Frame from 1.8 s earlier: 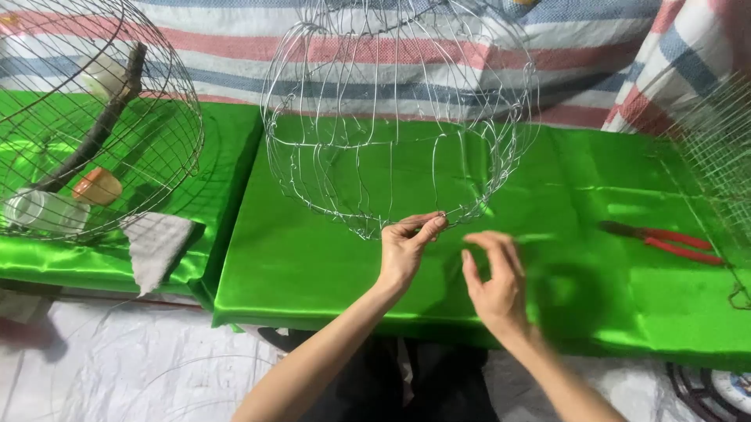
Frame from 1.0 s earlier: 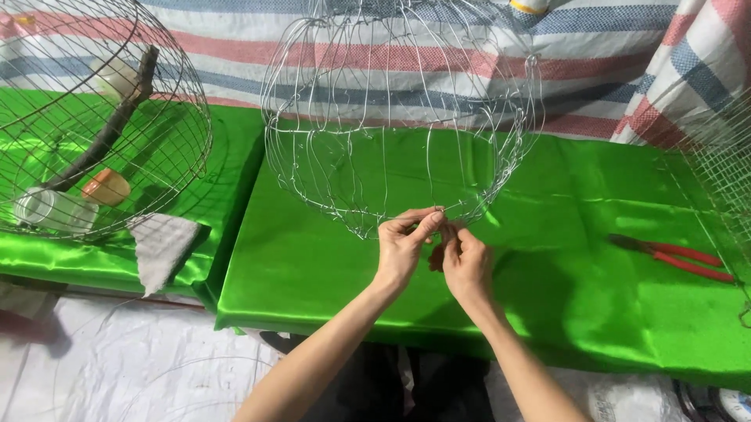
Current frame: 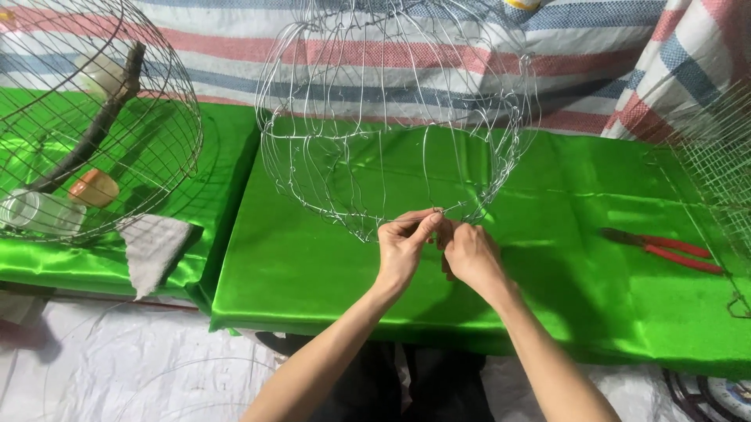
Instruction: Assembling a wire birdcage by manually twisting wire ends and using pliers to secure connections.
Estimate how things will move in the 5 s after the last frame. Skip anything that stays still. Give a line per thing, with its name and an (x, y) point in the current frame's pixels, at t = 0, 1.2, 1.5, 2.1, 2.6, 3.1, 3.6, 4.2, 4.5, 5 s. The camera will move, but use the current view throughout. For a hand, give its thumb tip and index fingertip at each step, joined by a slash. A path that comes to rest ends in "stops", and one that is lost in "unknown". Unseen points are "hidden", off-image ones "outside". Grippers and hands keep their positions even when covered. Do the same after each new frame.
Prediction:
left hand: (442, 218)/(441, 211) (442, 219)/(445, 224) (443, 223)/(446, 228) (443, 215)/(448, 222) (431, 210)/(437, 212) (431, 218)/(434, 218) (433, 224)/(437, 226) (430, 231)/(435, 228) stops
right hand: (448, 248)/(453, 259) (438, 226)/(428, 238) (441, 228)/(434, 250) (458, 249)/(447, 220) (443, 224)/(434, 225) (443, 218)/(439, 232) (433, 222)/(440, 228) (442, 212)/(439, 226) (445, 211)/(442, 224) (445, 211)/(436, 220)

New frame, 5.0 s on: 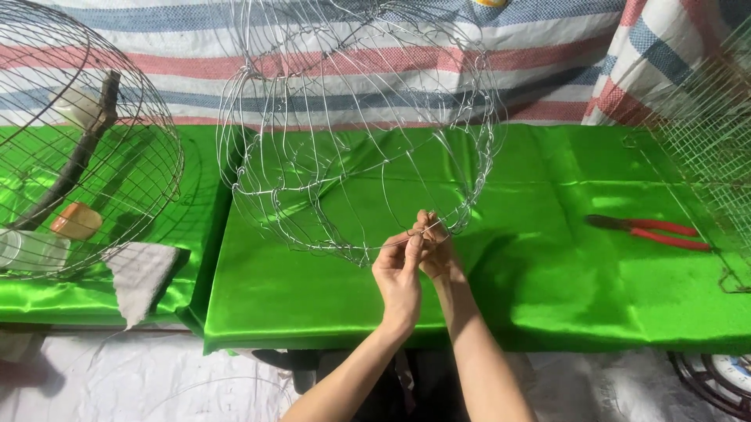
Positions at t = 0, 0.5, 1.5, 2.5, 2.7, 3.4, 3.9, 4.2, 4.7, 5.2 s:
silver wire birdcage frame: (361, 131) (363, 132) (363, 132) (367, 136) (368, 136) (371, 138) (371, 138) (372, 137) (385, 142) (382, 140)
left hand: (418, 236)/(421, 230) (421, 234)/(424, 231) (417, 228)/(419, 227) (423, 236)/(423, 236) (426, 242)/(427, 242) (396, 255)/(387, 218) (387, 237)/(416, 229) stops
right hand: (432, 211)/(423, 221) (431, 217)/(424, 227) (437, 256)/(425, 240) (423, 266)/(419, 240) (431, 268)/(426, 237) (429, 261)/(425, 235) (434, 264)/(428, 246) (430, 258)/(428, 248) (436, 275)/(428, 240) (417, 267)/(416, 255)

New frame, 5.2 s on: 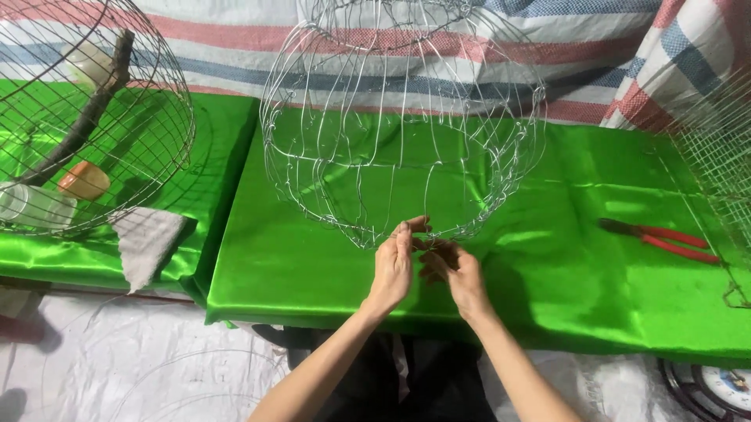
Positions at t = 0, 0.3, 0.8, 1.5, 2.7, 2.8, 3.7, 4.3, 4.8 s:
silver wire birdcage frame: (404, 123) (401, 124) (392, 116) (381, 109) (386, 114) (387, 114) (372, 102) stops
red-handled pliers: (657, 237) (657, 237) (657, 237) (657, 237) (633, 238) (631, 238) (461, 246) (459, 232) (461, 231)
left hand: (401, 225)/(429, 220) (417, 223)/(444, 234) (441, 234)/(440, 230) (429, 226)/(430, 221) (431, 226)/(428, 217) (432, 226)/(430, 217) (423, 197)/(423, 193) (423, 197)/(424, 191) (425, 202)/(427, 198)
right hand: (426, 256)/(426, 244) (429, 247)/(431, 245) (439, 244)/(436, 233) (626, 256)/(645, 235) (645, 250)/(640, 224) (652, 250)/(642, 235) (451, 255)/(453, 228) (450, 248)/(454, 218) (455, 242)/(456, 218)

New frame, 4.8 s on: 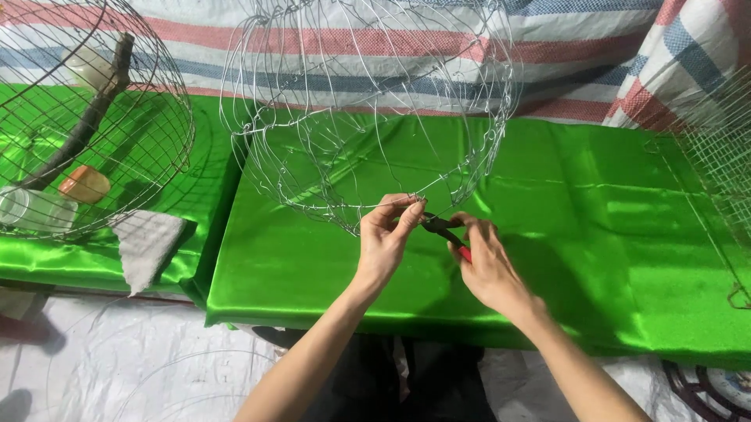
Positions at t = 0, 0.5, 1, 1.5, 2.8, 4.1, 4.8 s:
silver wire birdcage frame: (371, 109) (370, 110) (370, 110) (370, 110) (380, 112) (409, 127) (416, 127)
red-handled pliers: (455, 239) (457, 238) (457, 238) (458, 237) (514, 249) (655, 256) (655, 256)
left hand: (423, 206)/(425, 202) (421, 209)/(424, 205) (420, 210)/(424, 207) (421, 211)/(425, 210) (428, 225)/(427, 222) (446, 246)/(444, 242) (422, 259)/(436, 240)
right hand: (454, 245)/(455, 221) (466, 255)/(461, 222) (470, 253)/(464, 220) (471, 251)/(464, 222) (510, 261)/(527, 254) (456, 256)/(442, 234) (452, 240)/(443, 237)

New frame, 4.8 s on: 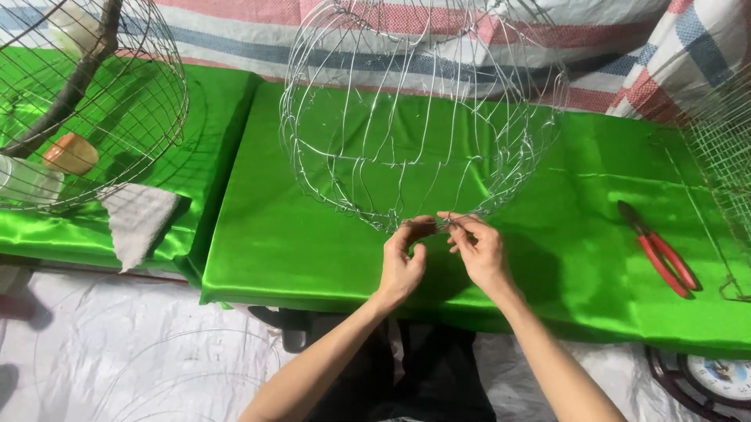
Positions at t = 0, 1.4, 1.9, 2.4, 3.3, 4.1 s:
silver wire birdcage frame: (422, 109) (427, 74) (427, 70) (422, 64) (419, 73) (424, 69)
left hand: (423, 245)/(438, 227) (451, 201)/(418, 198) (442, 198)/(413, 199) (446, 199)/(458, 184) (451, 202)/(456, 181) (456, 200)/(456, 186)
right hand: (454, 228)/(444, 224) (467, 186)/(456, 172) (445, 149)/(509, 93) (450, 142)/(499, 92) (447, 148)/(486, 99) (450, 143)/(481, 113)

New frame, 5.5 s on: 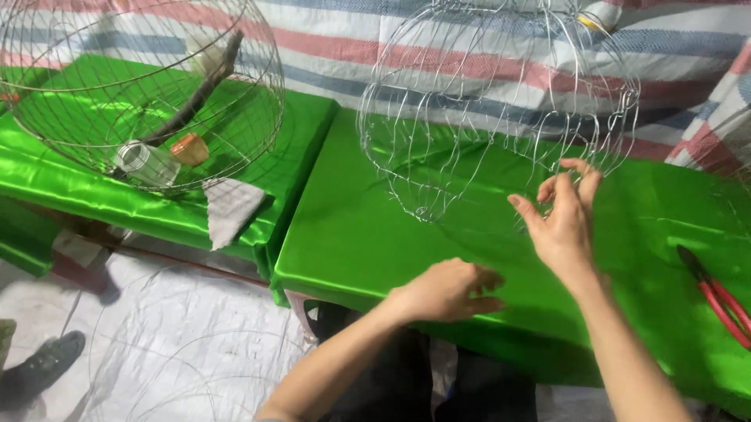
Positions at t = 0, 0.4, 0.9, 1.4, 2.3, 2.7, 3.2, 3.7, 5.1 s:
silver wire birdcage frame: (498, 108) (497, 113) (493, 98) (482, 98) (475, 104) (476, 108) (477, 110) (474, 109) (477, 96)
red-handled pliers: (713, 295) (713, 295) (713, 295) (713, 295) (713, 295) (713, 295) (713, 295) (713, 295) (642, 260)
left hand: (504, 308)/(497, 294) (234, 133)/(132, 110) (488, 230)/(491, 210) (494, 222)/(495, 220) (493, 232)/(493, 228) (494, 235)/(495, 233) (494, 236)/(497, 232) (495, 231)/(496, 222) (500, 216)/(500, 213)
right hand: (513, 194)/(543, 201) (506, 203)/(538, 203) (503, 171)/(534, 177) (501, 169)/(524, 174) (527, 180)/(512, 184) (532, 187)/(518, 174) (532, 194)/(521, 180) (615, 220)/(615, 195) (641, 275)/(633, 275)

